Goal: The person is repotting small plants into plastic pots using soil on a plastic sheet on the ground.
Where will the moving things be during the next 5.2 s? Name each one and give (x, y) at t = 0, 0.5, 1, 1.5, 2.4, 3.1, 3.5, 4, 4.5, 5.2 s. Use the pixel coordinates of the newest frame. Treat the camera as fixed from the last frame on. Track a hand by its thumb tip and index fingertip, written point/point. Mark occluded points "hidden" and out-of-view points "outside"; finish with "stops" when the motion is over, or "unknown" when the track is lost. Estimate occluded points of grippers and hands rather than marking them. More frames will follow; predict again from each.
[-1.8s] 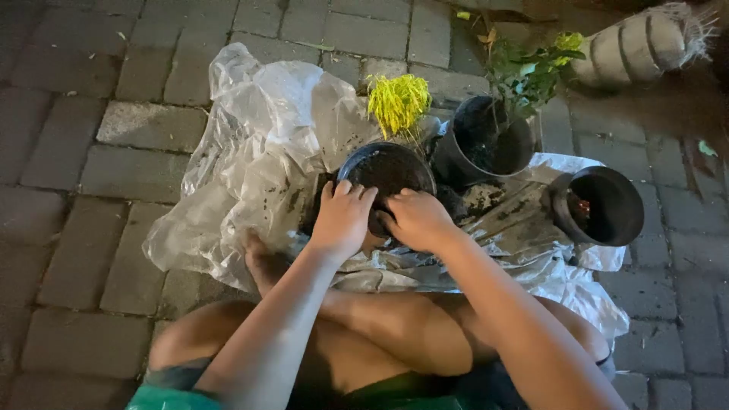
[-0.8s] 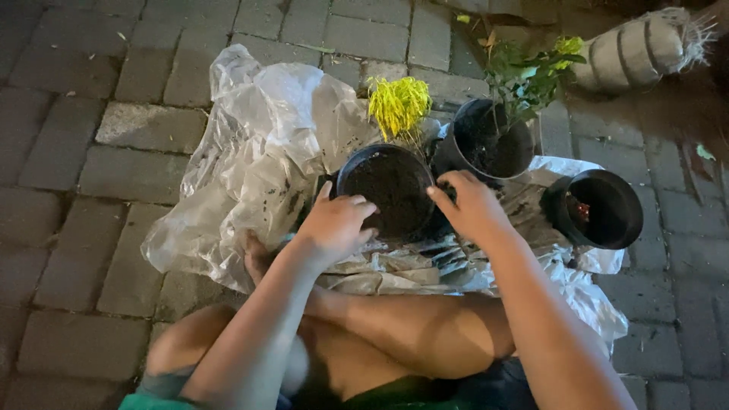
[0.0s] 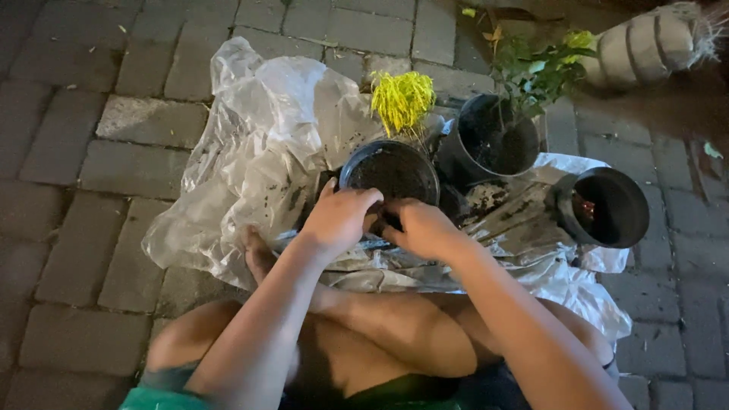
left hand: (368, 215)/(376, 196) (376, 209)/(364, 170) (377, 217)/(362, 177) (374, 217)/(364, 177) unknown
right hand: (386, 233)/(387, 216) (392, 228)/(387, 213) (446, 184)/(447, 178) (384, 215)/(385, 201) (387, 224)/(386, 208) (385, 224)/(389, 213) (382, 223)/(391, 214) (394, 227)/(395, 220) (438, 203)/(435, 191) (402, 238)/(402, 231)

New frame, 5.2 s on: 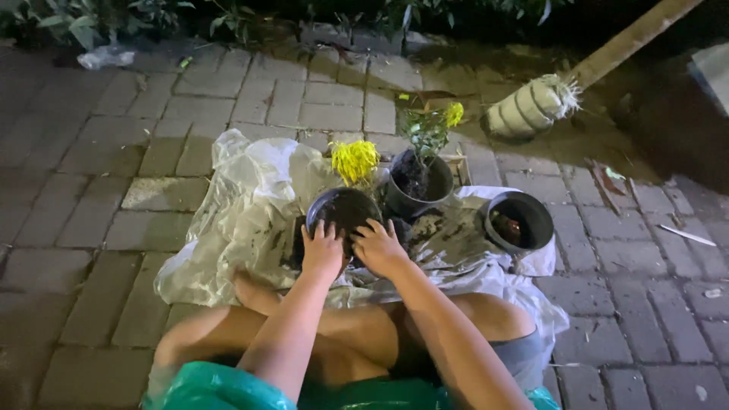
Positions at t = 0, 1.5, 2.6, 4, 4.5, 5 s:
left hand: (342, 253)/(343, 233) (313, 241)/(329, 229) (327, 251)/(322, 198) (315, 244)/(326, 201) stops
right hand: (356, 249)/(358, 245) (352, 253)/(361, 246) (333, 243)/(341, 242) (337, 250)/(345, 249) (338, 248)/(346, 251) (329, 242)/(338, 244)

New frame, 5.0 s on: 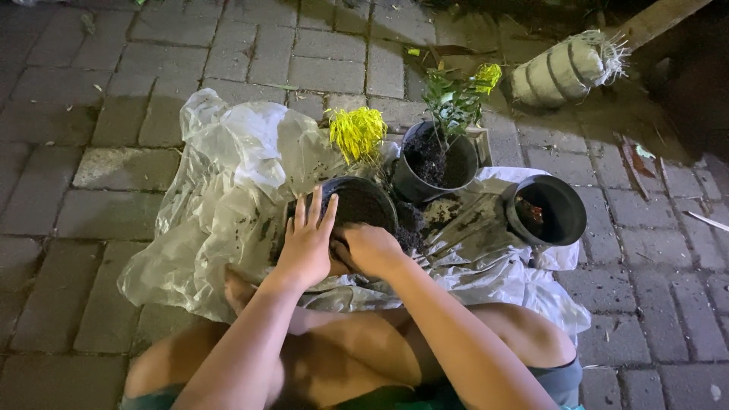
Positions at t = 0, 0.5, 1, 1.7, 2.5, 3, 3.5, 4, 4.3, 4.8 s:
left hand: (314, 250)/(334, 195) (314, 250)/(334, 194) (313, 248)/(334, 196) (339, 265)/(340, 210) (333, 240)/(338, 236) (350, 271)/(346, 232) (364, 265)/(333, 186) (341, 248)/(331, 188) (330, 249)/(335, 188) (358, 263)/(334, 188)
right hand: (336, 246)/(347, 246) (337, 246)/(344, 245) (346, 247)/(351, 251) (404, 208)/(410, 203) (360, 251)/(362, 246) (386, 204)/(392, 207) (357, 220)/(357, 212) (332, 244)/(349, 238) (345, 252)/(356, 253) (373, 199)/(391, 206)

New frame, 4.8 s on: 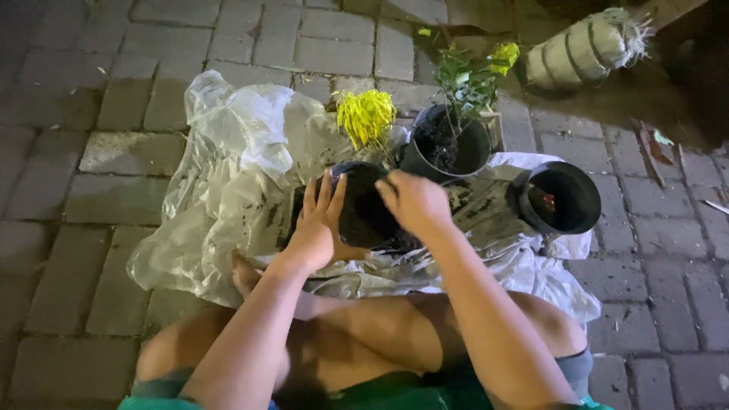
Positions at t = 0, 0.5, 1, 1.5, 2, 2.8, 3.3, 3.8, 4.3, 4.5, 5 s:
left hand: (365, 253)/(341, 176) (370, 255)/(343, 180) (354, 257)/(358, 180) (366, 257)/(350, 179) (368, 259)/(352, 178) (368, 255)/(350, 179) (333, 203)/(310, 212) (335, 207)/(335, 178) (335, 207)/(326, 178) (344, 209)/(333, 177) (350, 215)/(338, 180)
right hand: (382, 188)/(399, 195) (412, 190)/(412, 178) (355, 236)/(354, 209) (355, 241)/(366, 240) (353, 247)/(363, 247) (377, 194)/(392, 204) (399, 192)/(400, 187) (342, 218)/(341, 186) (345, 236)/(346, 234) (366, 229)/(360, 208) (355, 235)/(349, 226)

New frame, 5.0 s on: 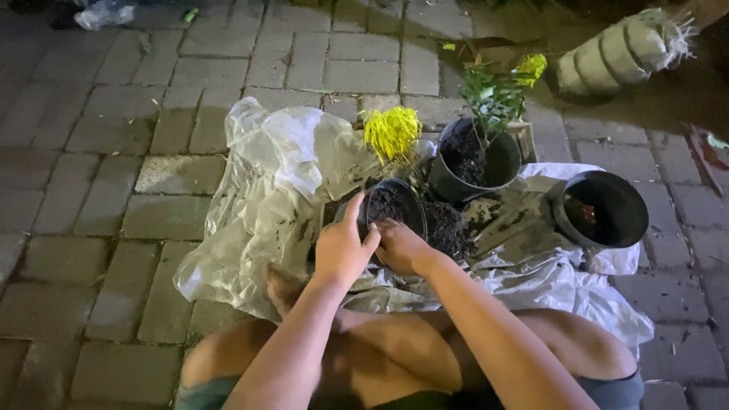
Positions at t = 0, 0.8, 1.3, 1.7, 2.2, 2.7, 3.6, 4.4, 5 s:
left hand: (370, 228)/(358, 193) (371, 212)/(333, 182) (363, 209)/(338, 204) (374, 212)/(345, 200) (371, 211)/(347, 201) (373, 213)/(348, 200) (373, 211)/(350, 200) (376, 211)/(351, 200) (366, 206)/(342, 198)
right hand: (376, 247)/(370, 238) (370, 248)/(375, 243) (427, 198)/(440, 212) (427, 219)/(427, 201) (373, 243)/(374, 229) (370, 248)/(374, 228) (368, 246)/(373, 235) (373, 243)/(376, 233) (439, 218)/(435, 212)

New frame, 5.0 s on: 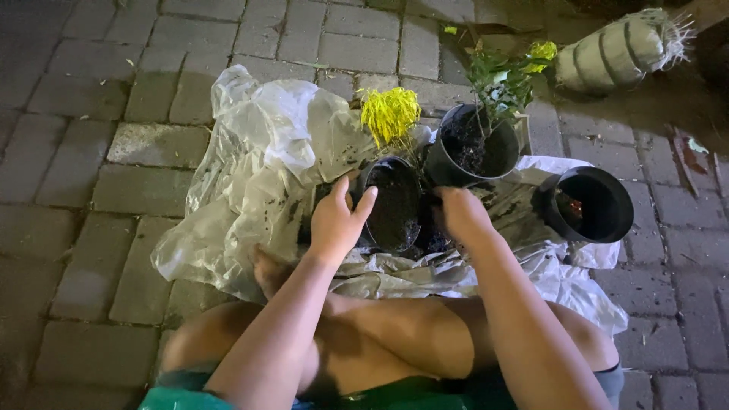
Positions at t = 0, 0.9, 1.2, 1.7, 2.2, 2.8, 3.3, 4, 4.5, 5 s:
black plastic pot: (382, 204) (383, 203) (388, 201) (381, 197) (364, 203) (385, 195) (387, 184) (348, 147) (336, 158) (328, 183)
left hand: (372, 191)/(344, 182) (356, 184)/(335, 178) (371, 186)/(343, 179) (355, 183)/(334, 178) (294, 165)/(292, 162) (357, 171)/(339, 176) (405, 209)/(362, 148) (334, 155)/(285, 148) (264, 162)/(267, 167) (326, 172)/(308, 152)
right hand: (441, 207)/(437, 201) (366, 233)/(375, 222) (388, 215)/(399, 216) (373, 237)/(385, 233) (387, 203)/(385, 203) (426, 189)/(424, 202) (422, 191)/(416, 200) (378, 198)/(389, 173) (361, 209)/(366, 192) (399, 212)/(407, 183)

